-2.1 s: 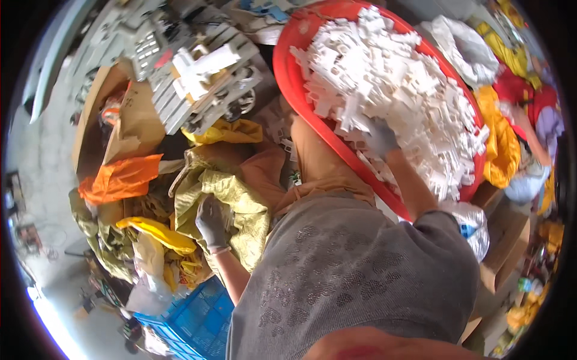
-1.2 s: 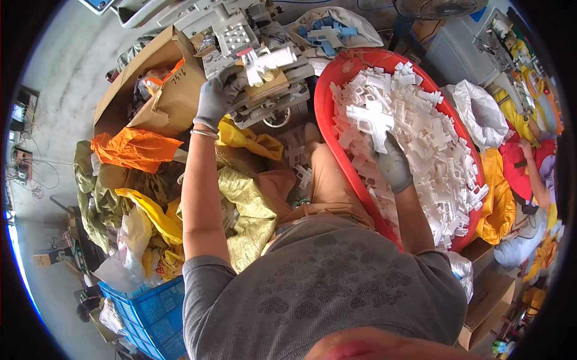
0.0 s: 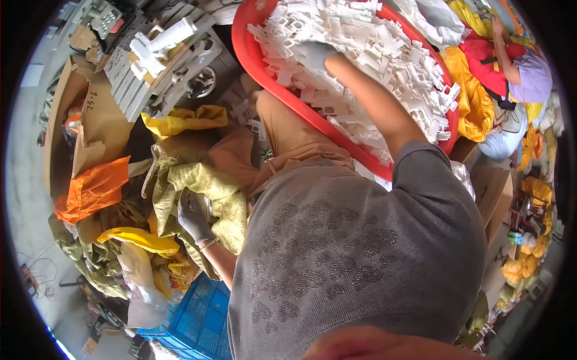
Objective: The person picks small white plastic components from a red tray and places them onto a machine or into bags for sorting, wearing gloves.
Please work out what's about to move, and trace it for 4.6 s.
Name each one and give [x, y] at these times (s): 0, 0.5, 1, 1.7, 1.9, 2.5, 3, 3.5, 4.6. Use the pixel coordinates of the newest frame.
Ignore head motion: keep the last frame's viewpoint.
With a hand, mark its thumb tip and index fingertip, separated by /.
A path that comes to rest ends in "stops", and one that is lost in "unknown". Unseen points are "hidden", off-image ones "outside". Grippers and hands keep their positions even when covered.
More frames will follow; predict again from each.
white plastic toy gun shell: [158, 49] [158, 49] [158, 49] [158, 49] [158, 49] [126, 58] [162, 199] hidden hidden
white plastic toy gun shell: hidden hidden hidden [341, 99] [340, 76] outside [159, 47] [162, 51] [162, 51]
left hand: [191, 195]/[185, 189] [196, 183]/[191, 177] [198, 188]/[194, 182] [149, 146]/[144, 137] [137, 98]/[128, 88] [124, 92]/[116, 85] [169, 221]/[164, 216] [187, 213]/[183, 208] [141, 116]/[132, 106]
right hand: [297, 54]/[295, 49] [331, 56]/[319, 50] [342, 73]/[335, 68] [353, 97]/[346, 92] [354, 78]/[348, 73] [251, 7]/outside [193, 34]/[174, 28] [286, 78]/[282, 73] [336, 68]/[333, 53]

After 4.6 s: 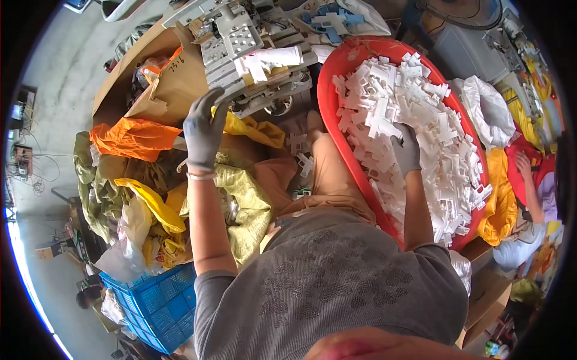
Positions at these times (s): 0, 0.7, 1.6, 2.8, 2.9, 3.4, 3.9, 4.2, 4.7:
white plastic toy gun shell: [264, 62] [241, 68] [229, 208] hidden hidden hidden hidden hidden hidden
white plastic toy gun shell: [381, 121] [324, 56] hidden [262, 58] [262, 58] [262, 58] [263, 50] [216, 97] [226, 206]
white plastic toy gun shell: hidden hidden hidden hidden hidden [386, 143] [384, 98] [287, 50] [262, 61]
left hand: [226, 105]/[221, 92] [221, 95]/[213, 83] [216, 224]/[211, 217] [232, 201]/[232, 196] [233, 198]/[232, 192] [218, 155]/[216, 145] [236, 70]/[236, 57] [205, 125]/[196, 114] [202, 218]/[198, 213]
right hand: [394, 138]/[395, 125] [358, 73]/[351, 58] [348, 77]/[346, 64] [389, 169]/[393, 160] [393, 170]/[396, 161] [391, 163]/[388, 145] [392, 125]/[391, 109] [315, 68]/[305, 44] [320, 64]/[315, 49]

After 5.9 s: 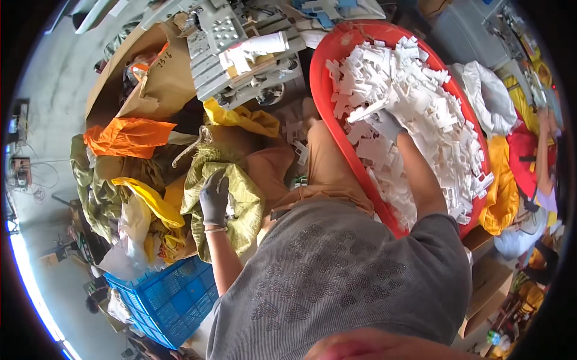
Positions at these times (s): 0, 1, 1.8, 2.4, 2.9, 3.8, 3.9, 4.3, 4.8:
white plastic toy gun shell: [250, 51] [249, 40] [189, 187] [222, 203] hidden hidden hidden hidden hidden
white plastic toy gun shell: [368, 111] [380, 133] [247, 46] [240, 47] [240, 47] [248, 35] [237, 37] [191, 147] [219, 205]
white plastic toy gun shell: hidden hidden hidden hidden hidden [370, 96] [358, 79] [256, 42] [243, 43]
left hand: [224, 179]/[222, 172] [226, 61]/[222, 45] [190, 204]/[186, 199] [205, 204]/[204, 200] [211, 191]/[210, 185] [222, 61]/[218, 48] [216, 67]/[210, 53] [189, 172]/[180, 165] [199, 213]/[197, 210]
right hand: [369, 120]/[369, 113] [387, 154]/[388, 129] [270, 49]/[253, 40] [378, 142]/[376, 132] [380, 138]/[381, 123] [384, 117]/[382, 104] [378, 100]/[375, 85] [279, 48]/[267, 33] [350, 76]/[348, 67]

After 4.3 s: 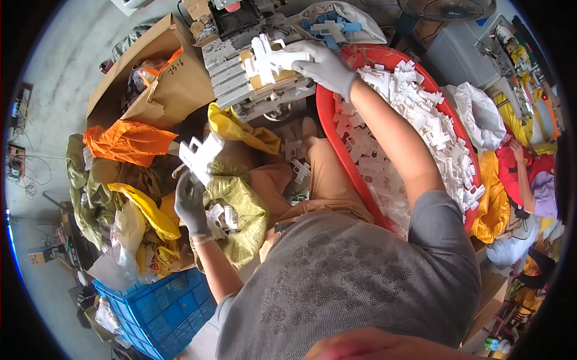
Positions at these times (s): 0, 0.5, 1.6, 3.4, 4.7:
white plastic toy gun shell: [200, 157] [221, 217] hidden hidden hidden
white plastic toy gun shell: [272, 59] [259, 59] [259, 59] [259, 59] hidden
left hand: [197, 181]/[188, 173] [201, 225]/[198, 221] [220, 189]/[219, 183] [205, 223]/[202, 219] [299, 149]/[297, 141]
right hand: [296, 67]/[286, 52] [355, 97]/[353, 89] [370, 156]/[371, 144] [355, 99]/[352, 95] [364, 134]/[360, 124]

